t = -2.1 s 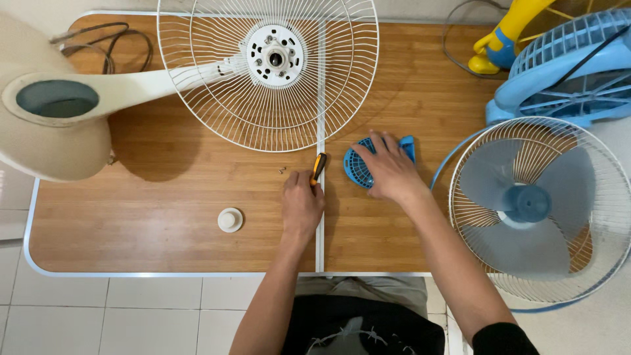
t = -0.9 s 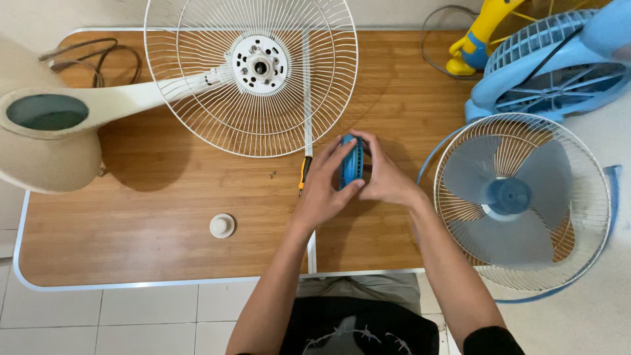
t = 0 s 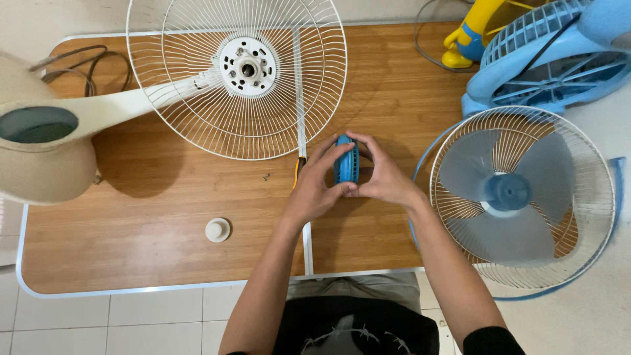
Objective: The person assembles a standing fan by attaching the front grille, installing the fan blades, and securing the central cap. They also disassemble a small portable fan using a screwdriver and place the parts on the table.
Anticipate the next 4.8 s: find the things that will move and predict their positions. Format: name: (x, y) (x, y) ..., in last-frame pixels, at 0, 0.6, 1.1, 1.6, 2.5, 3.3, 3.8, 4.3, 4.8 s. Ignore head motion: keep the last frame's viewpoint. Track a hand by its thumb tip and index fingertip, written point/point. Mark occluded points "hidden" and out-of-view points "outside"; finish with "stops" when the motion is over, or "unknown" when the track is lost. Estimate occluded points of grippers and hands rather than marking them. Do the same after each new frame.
blue mini fan front cover: (341, 162) (342, 162) (336, 169) (338, 165) (351, 145) (356, 159) (356, 152) (392, 180) (392, 180)
blue mini fan body with red battery: (353, 162) (355, 162) (358, 165) (358, 164) (419, 142) (396, 155) (391, 157) (366, 159) (338, 169)
small clear fan blade: hidden hidden hidden hidden (421, 137) (398, 149) (392, 153) (364, 155) (336, 167)
left hand: (355, 190)/(350, 144) (356, 191)/(349, 144) (349, 190)/(339, 146) (348, 190)/(331, 141) (331, 132)/(331, 125) (339, 143)/(337, 129) (341, 144)/(342, 133) (373, 185)/(363, 137) (346, 183)/(335, 154)
right hand: (342, 196)/(347, 133) (344, 196)/(349, 134) (351, 198)/(358, 136) (360, 190)/(366, 143) (452, 133)/(447, 127) (427, 139)/(425, 133) (420, 141)/(416, 136) (385, 140)/(381, 135) (355, 150)/(349, 146)

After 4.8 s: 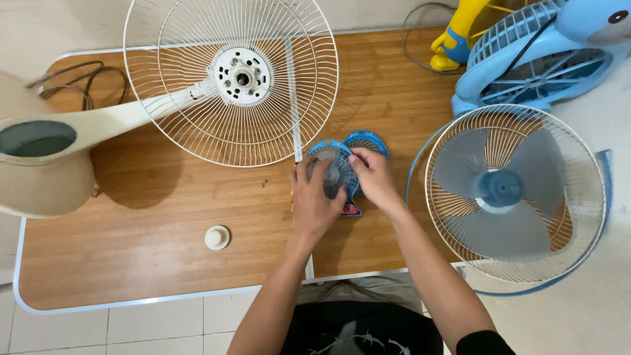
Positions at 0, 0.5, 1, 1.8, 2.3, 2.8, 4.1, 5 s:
blue mini fan front cover: (367, 145) (365, 157) (369, 147) (381, 133) stops
small clear fan blade: (331, 174) (322, 176) (323, 177) (337, 171) (336, 172) (335, 176) (337, 173) (277, 188)
left hand: (342, 189)/(329, 161) (331, 184)/(319, 167) (331, 184)/(321, 167) (345, 180)/(334, 163) (341, 177)/(332, 162) (342, 195)/(327, 166) (343, 186)/(331, 166) (287, 199)/(269, 178)
right hand: (350, 156)/(344, 153) (353, 184)/(350, 168) (362, 175)/(362, 158) (360, 168)/(358, 152) (353, 188)/(346, 166) (348, 183)/(345, 170) (351, 176)/(350, 172) (293, 189)/(293, 182)

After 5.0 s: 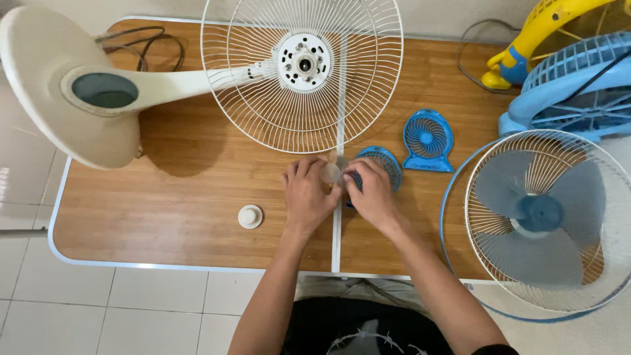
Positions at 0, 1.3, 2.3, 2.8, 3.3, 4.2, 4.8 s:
blue mini fan front cover: (427, 140) (427, 140) (428, 133) (426, 137) (435, 130) (466, 83) (467, 72)
blue mini fan body with red battery: (378, 172) (371, 176) (377, 174) (378, 166) (386, 141) (417, 70) (417, 62)
small clear fan blade: (331, 173) (219, 167) (213, 169) stops
left hand: (338, 186)/(324, 162) (224, 181)/(210, 159) (371, 206)/(373, 164) (377, 205)/(390, 173) (387, 168)/(397, 154) (416, 105)/(425, 83) (419, 105)/(431, 75)
right hand: (346, 176)/(348, 170) (239, 174)/(235, 165) (413, 160)/(413, 140) (424, 175)/(419, 154) (434, 164)/(424, 150) (460, 110)/(452, 102) (451, 109)/(451, 95)

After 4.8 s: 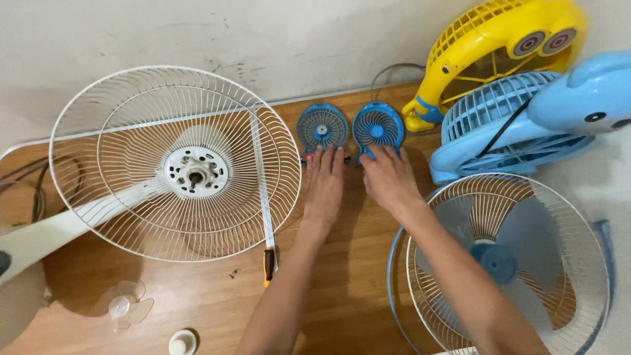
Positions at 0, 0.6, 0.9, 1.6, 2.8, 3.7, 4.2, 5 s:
white wire front grille with blue rim: (507, 268) (507, 268) (507, 268) (493, 249) (456, 244) (364, 221) stops
large blue-gray fan blade: (493, 263) (493, 263) (493, 263) (482, 243) (449, 242) (360, 222) stops
left hand: (335, 175)/(338, 146) (285, 256)/(284, 236) (293, 281)/(292, 261) (426, 249)/(407, 207) (374, 239)/(376, 211) (270, 256)/(264, 231) (279, 243)/(268, 222) (273, 216)/(269, 206)
right hand: (368, 175)/(364, 160) (305, 241)/(302, 227) (303, 264)/(299, 251) (529, 275)/(546, 259) (590, 320)/(618, 296) (459, 246)/(470, 221) (454, 237)/(463, 215) (464, 204)/(461, 190)

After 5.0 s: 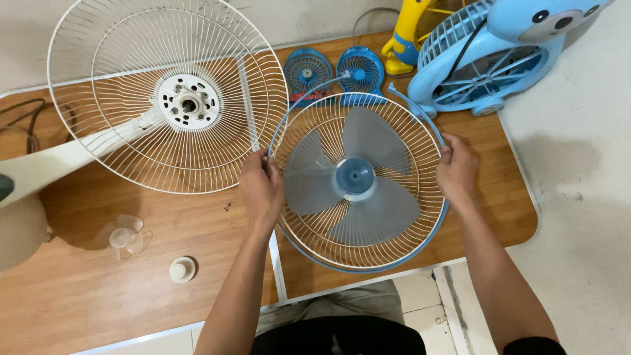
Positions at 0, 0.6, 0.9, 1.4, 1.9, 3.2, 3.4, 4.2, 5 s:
white wire front grille with blue rim: (358, 182) (357, 178) (358, 175) (359, 176) (358, 173) (357, 186) (352, 191) (339, 208) (335, 208)
large blue-gray fan blade: (355, 177) (350, 175) (352, 174) (353, 174) (353, 173) (351, 185) (346, 191) (333, 207) (330, 205)
left hand: (270, 160)/(265, 151) (273, 150)/(271, 146) (275, 147)/(273, 144) (277, 145)/(274, 143) (275, 146)/(273, 139) (277, 148)/(271, 152) (272, 150)/(266, 158) (254, 161)/(256, 164) (275, 144)/(270, 143)
right hand: (447, 147)/(444, 135) (444, 141)/(440, 129) (443, 139)/(438, 128) (442, 140)/(437, 128) (444, 141)/(438, 127) (432, 135)/(431, 129) (422, 136)/(420, 132) (403, 142)/(403, 144) (367, 123)/(367, 123)

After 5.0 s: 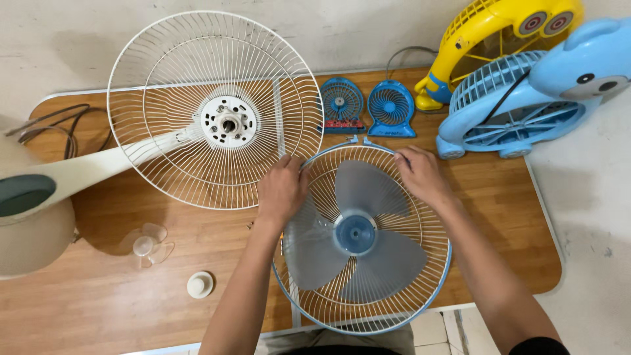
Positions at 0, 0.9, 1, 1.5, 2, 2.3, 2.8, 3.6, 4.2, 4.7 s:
white wire front grille with blue rim: (360, 237) (352, 261) (352, 262) (351, 266) (353, 268) stops
large blue-gray fan blade: (355, 234) (351, 259) (351, 260) (350, 266) (352, 268) (351, 269) stops
left hand: (306, 169)/(301, 167) (337, 176)/(332, 160) (337, 178)/(334, 165) (340, 182)/(337, 170) (339, 184)/(334, 174) (337, 184)/(333, 173) (336, 186)/(331, 177) (329, 187)/(337, 180) (331, 182)/(331, 183) (332, 180)/(329, 185)
right hand: (397, 155)/(397, 155) (357, 174)/(355, 165) (353, 176)/(353, 166) (354, 177)/(354, 172) (354, 179)/(353, 174) (352, 179)/(352, 175) (352, 182)/(351, 178) (350, 186)/(350, 181) (348, 185)/(349, 180) (345, 187)/(345, 183)

